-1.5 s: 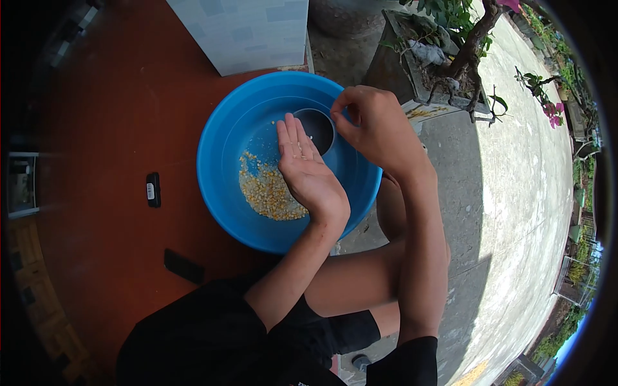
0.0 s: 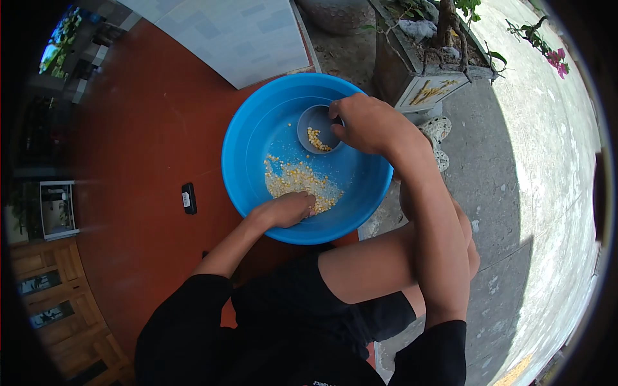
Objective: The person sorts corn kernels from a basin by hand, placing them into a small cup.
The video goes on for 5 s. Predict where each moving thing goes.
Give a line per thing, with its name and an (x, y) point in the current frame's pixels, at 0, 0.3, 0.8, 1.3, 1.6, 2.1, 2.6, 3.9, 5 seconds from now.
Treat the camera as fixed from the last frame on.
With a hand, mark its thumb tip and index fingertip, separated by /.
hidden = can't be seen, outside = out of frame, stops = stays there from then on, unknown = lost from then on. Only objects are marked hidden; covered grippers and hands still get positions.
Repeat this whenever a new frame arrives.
handful of corn kernels and rice: hidden (301, 187) (296, 174) (292, 175) (291, 174) (293, 170) (291, 167) (286, 166) (282, 172)
left hand: (313, 214)/(309, 209) (307, 177)/(312, 186) (290, 151)/(314, 153) (284, 146)/(306, 148) (283, 143)/(307, 151) (280, 138)/(314, 150) (278, 138)/(312, 148) (273, 137)/(300, 139) (270, 137)/(296, 141)
right hand: (341, 130)/(339, 117) (337, 135)/(335, 123) (314, 155)/(306, 154) (305, 163)/(300, 157) (305, 163)/(304, 160) (308, 142)/(307, 143) (318, 119)/(320, 119) (301, 148)/(297, 144) (284, 171)/(279, 163)

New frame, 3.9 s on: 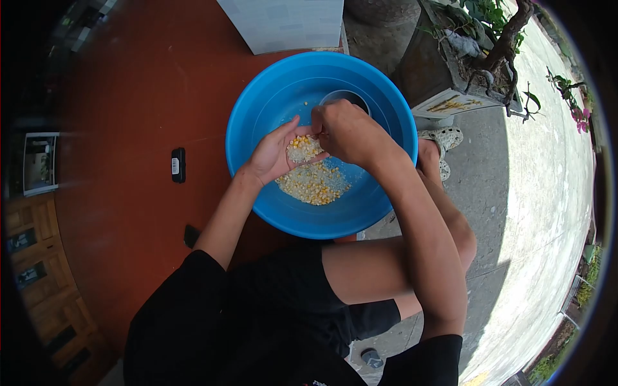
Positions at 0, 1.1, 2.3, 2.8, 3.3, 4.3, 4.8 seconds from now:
left hand: (295, 114)/(323, 123) (292, 113)/(318, 124) (293, 109)/(335, 135) (291, 111)/(320, 126) (291, 112)/(317, 126) (292, 108)/(333, 134) (292, 109)/(331, 131)
right hand: (326, 134)/(322, 128) (302, 155)/(298, 144) (316, 110)/(318, 123) (314, 157)/(303, 142) (309, 154)/(304, 150) (346, 113)/(342, 108) (327, 126)/(319, 121)

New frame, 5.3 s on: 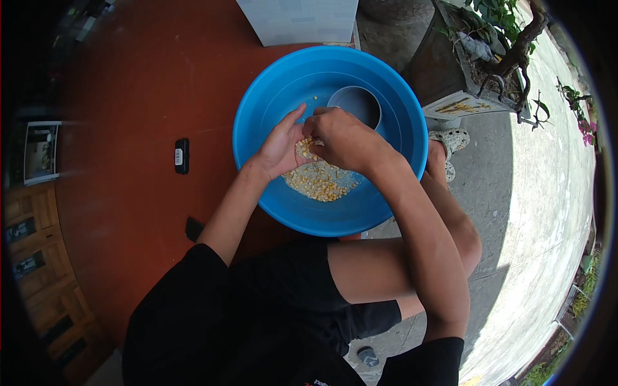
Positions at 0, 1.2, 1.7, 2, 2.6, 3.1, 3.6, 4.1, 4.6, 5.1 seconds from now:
right hand: (318, 147)/(314, 136) (303, 151)/(303, 145) (317, 128)/(308, 127) (325, 93)/(315, 114) (351, 102)/(353, 102) (332, 139)/(325, 129) (332, 132)/(329, 129) (375, 109)/(364, 101) (331, 141)/(324, 134) (357, 113)/(355, 112)

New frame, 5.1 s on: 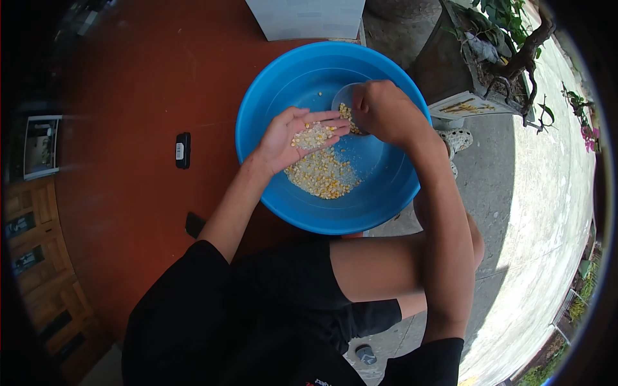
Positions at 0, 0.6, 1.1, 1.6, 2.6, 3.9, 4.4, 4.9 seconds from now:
left hand: (306, 107)/(338, 116) (304, 105)/(331, 112) (303, 106)/(330, 116) (306, 105)/(338, 114) (301, 105)/(324, 112) (305, 103)/(333, 115) (327, 181)/(329, 181) (346, 199)/(345, 197)
right hand: (364, 110)/(362, 109) (331, 132)/(327, 127) (326, 135)/(323, 132) (369, 103)/(366, 101) (316, 139)/(313, 133) (341, 126)/(343, 119) (388, 104)/(390, 98) (400, 123)/(399, 112)

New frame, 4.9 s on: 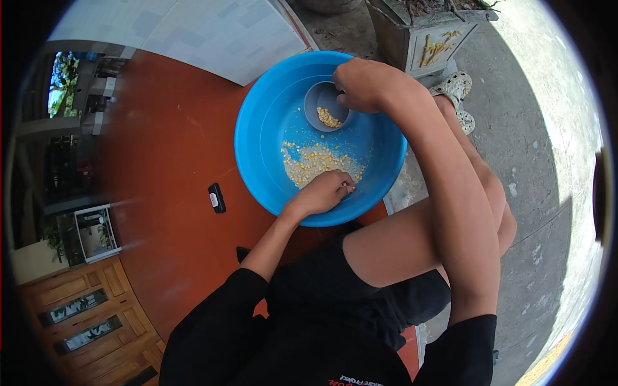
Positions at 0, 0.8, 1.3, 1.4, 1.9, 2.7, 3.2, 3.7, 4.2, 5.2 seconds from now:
handful of corn kernels and rice: hidden (314, 181) (287, 176) (289, 173) (266, 167) (292, 172) (293, 177) (285, 186) (260, 179) (291, 193)
left hand: (349, 188)/(351, 187) (299, 167)/(319, 157) (264, 169)/(292, 146) (263, 165)/(290, 141) (236, 163)/(265, 131) (227, 182)/(250, 134) (255, 158)/(288, 137) (257, 156)/(283, 126) (225, 157)/(251, 118) unknown
right hand: (348, 99)/(347, 90) (321, 121)/(320, 116) (302, 163)/(300, 157) (294, 143)/(292, 138) (282, 117)/(284, 106) (321, 152)/(299, 138) (316, 154)/(288, 146) (296, 172)/(257, 165) (334, 150)/(317, 128) (333, 151)/(296, 132)

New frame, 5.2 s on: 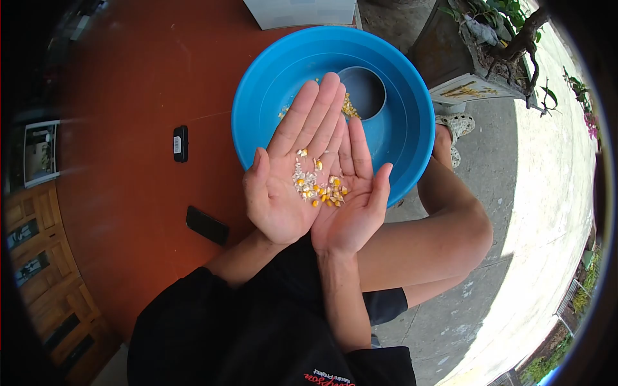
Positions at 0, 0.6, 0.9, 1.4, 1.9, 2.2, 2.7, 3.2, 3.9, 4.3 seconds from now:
handful of corn kernels and rice: (320, 186) (332, 190) (331, 189) (333, 190) (343, 188) (345, 192) (310, 178) (292, 167) (319, 175) (332, 173)
right hand: (392, 163)/(350, 119) (388, 162)/(346, 121) (384, 160)/(343, 121) (370, 158)/(339, 123) (390, 161)/(360, 122) (405, 181)/(362, 123) (427, 221)/(392, 126) (376, 154)/(348, 118) (367, 157)/(333, 119) (378, 158)/(351, 121)

